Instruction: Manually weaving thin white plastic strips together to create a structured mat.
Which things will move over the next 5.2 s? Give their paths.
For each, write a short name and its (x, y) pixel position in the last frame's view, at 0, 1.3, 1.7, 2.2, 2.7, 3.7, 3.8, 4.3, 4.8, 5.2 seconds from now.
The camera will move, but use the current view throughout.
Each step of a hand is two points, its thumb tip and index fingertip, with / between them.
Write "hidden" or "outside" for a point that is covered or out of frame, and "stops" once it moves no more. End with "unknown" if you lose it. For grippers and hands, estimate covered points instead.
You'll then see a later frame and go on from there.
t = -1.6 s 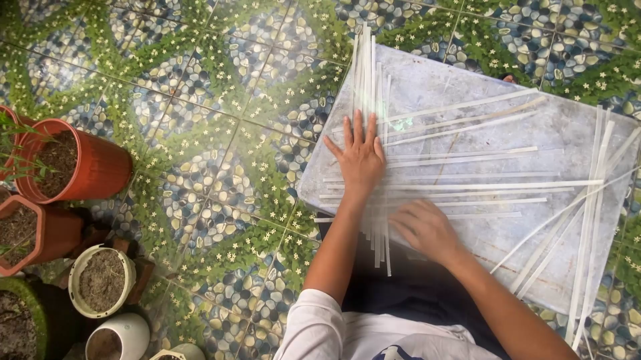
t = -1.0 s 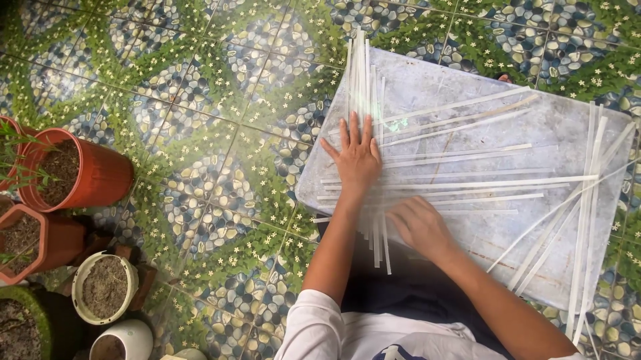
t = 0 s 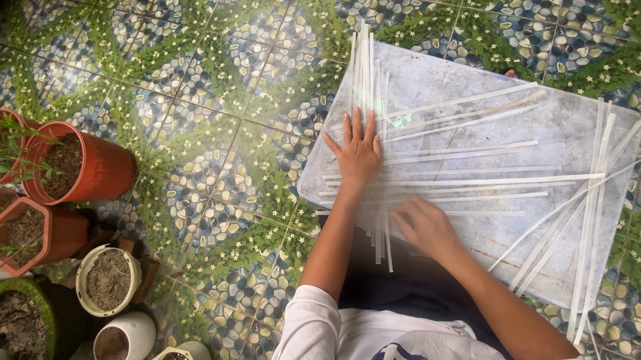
left hand: (375, 137)/(372, 113) (378, 244)/(355, 212) (381, 241)/(364, 212) (381, 241)/(364, 213) (395, 230)/(381, 201) (399, 229)/(384, 199) (398, 223)/(378, 190) (390, 156)/(365, 134) (385, 156)/(362, 133) (384, 157)/(363, 132)
right hand: (393, 214)/(399, 214) (359, 205)/(358, 199) (356, 199)/(359, 196) (396, 207)/(390, 194) (397, 206)/(394, 197) (404, 203)/(401, 197) (410, 180)/(406, 170) (399, 134)/(395, 121) (389, 139)/(383, 132) (391, 140)/(380, 136)

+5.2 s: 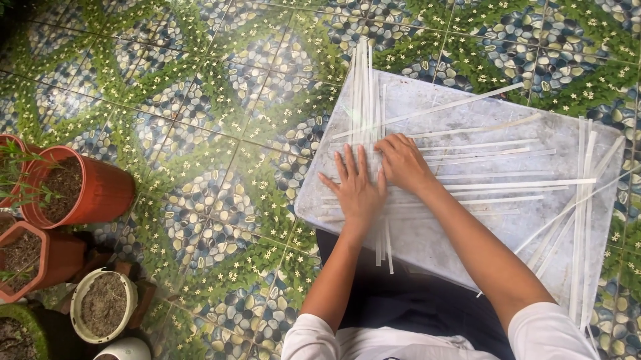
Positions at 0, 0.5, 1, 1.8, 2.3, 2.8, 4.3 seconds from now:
right hand: (388, 155)/(377, 151) (384, 147)/(375, 140) (384, 147)/(375, 139) (384, 135)/(373, 123) (381, 137)/(372, 125) (380, 138)/(371, 128) (369, 146)/(362, 140)

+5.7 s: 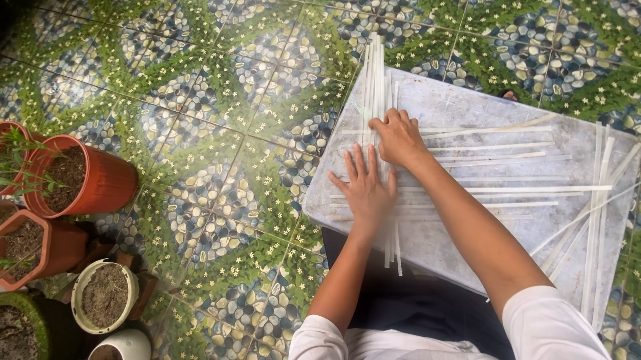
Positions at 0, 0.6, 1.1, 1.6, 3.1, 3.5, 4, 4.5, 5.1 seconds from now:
left hand: (394, 171)/(371, 147) (392, 173)/(370, 145) (392, 175)/(370, 147) (391, 173)/(369, 149) (379, 182)/(360, 159) (373, 145)/(360, 119) (377, 148)/(368, 124) stops
right hand: (387, 141)/(376, 128) (381, 143)/(375, 132) (388, 145)/(376, 134) (400, 149)/(386, 139) (407, 163)/(421, 137) (398, 172)/(396, 152) (395, 174)/(392, 151) (407, 145)/(402, 130) (410, 143)/(404, 134)

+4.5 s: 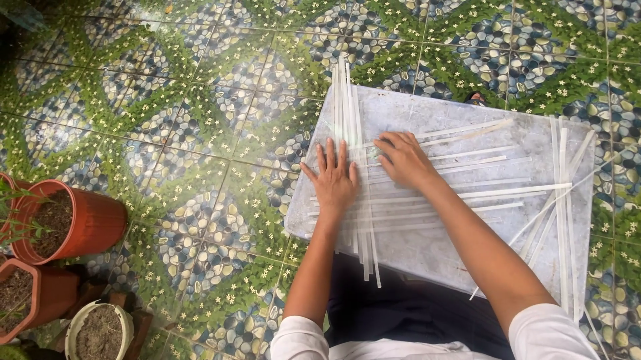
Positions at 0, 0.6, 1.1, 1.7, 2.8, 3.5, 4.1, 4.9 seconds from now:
woven mat of white plastic strips: (381, 184) (382, 185) (383, 185) (383, 185) (381, 186) (410, 178) (408, 178) (387, 177)
thin white plastic strip: (541, 213) (541, 213) (541, 213) (541, 213) (541, 213) (541, 213) (499, 252) (446, 301)
left hand: (354, 164)/(343, 142) (354, 163)/(344, 141) (355, 163)/(346, 141) (356, 164)/(346, 142) (353, 165)/(342, 143) (422, 262)/(431, 249) (385, 218)/(384, 189) (363, 175)/(350, 153)
right hand: (381, 158)/(376, 144) (384, 156)/(377, 148) (382, 157)/(380, 156) (380, 168)/(380, 162) (410, 180)/(406, 170) (509, 284)/(497, 266) (621, 298)/(621, 299) (427, 257)/(424, 253)

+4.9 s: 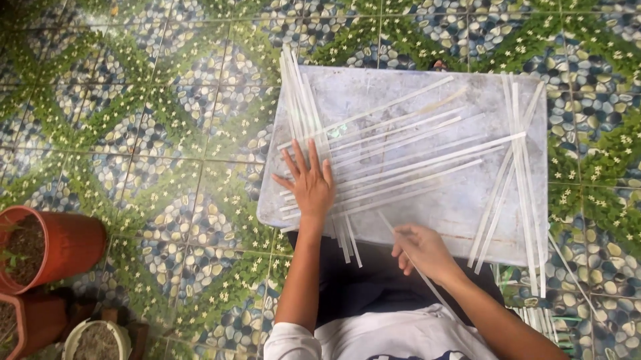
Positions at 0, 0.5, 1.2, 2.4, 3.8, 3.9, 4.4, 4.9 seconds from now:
thin white plastic strip: (423, 274) (422, 267) (415, 263) (411, 265) stops
left hand: (327, 162)/(311, 141) (328, 170)/(316, 149) (327, 170)/(318, 151) stops
right hand: (397, 236)/(395, 231) (396, 231)/(393, 224) (387, 218)/(387, 219) (379, 220)/(380, 220) (372, 216)/(374, 220) (372, 216)/(379, 218) (384, 236)/(385, 231) (386, 234)/(381, 229)

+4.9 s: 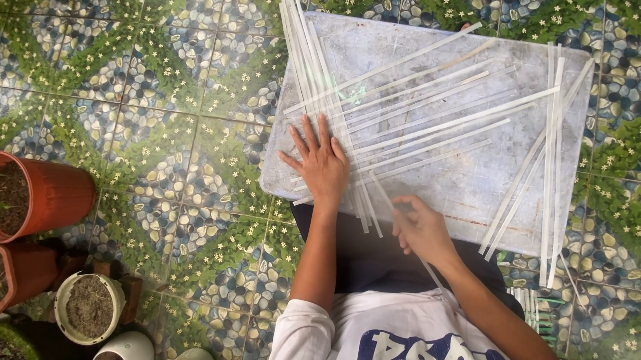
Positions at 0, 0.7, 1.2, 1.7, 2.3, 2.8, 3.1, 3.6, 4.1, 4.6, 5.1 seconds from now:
left hand: (333, 139)/(321, 116) (334, 140)/(322, 117) (334, 140)/(322, 116) (334, 140)/(323, 117) (335, 141)/(324, 118) (336, 142)/(323, 118) (339, 145)/(324, 123) (368, 191)/(347, 155) (376, 202)/(343, 157) stops

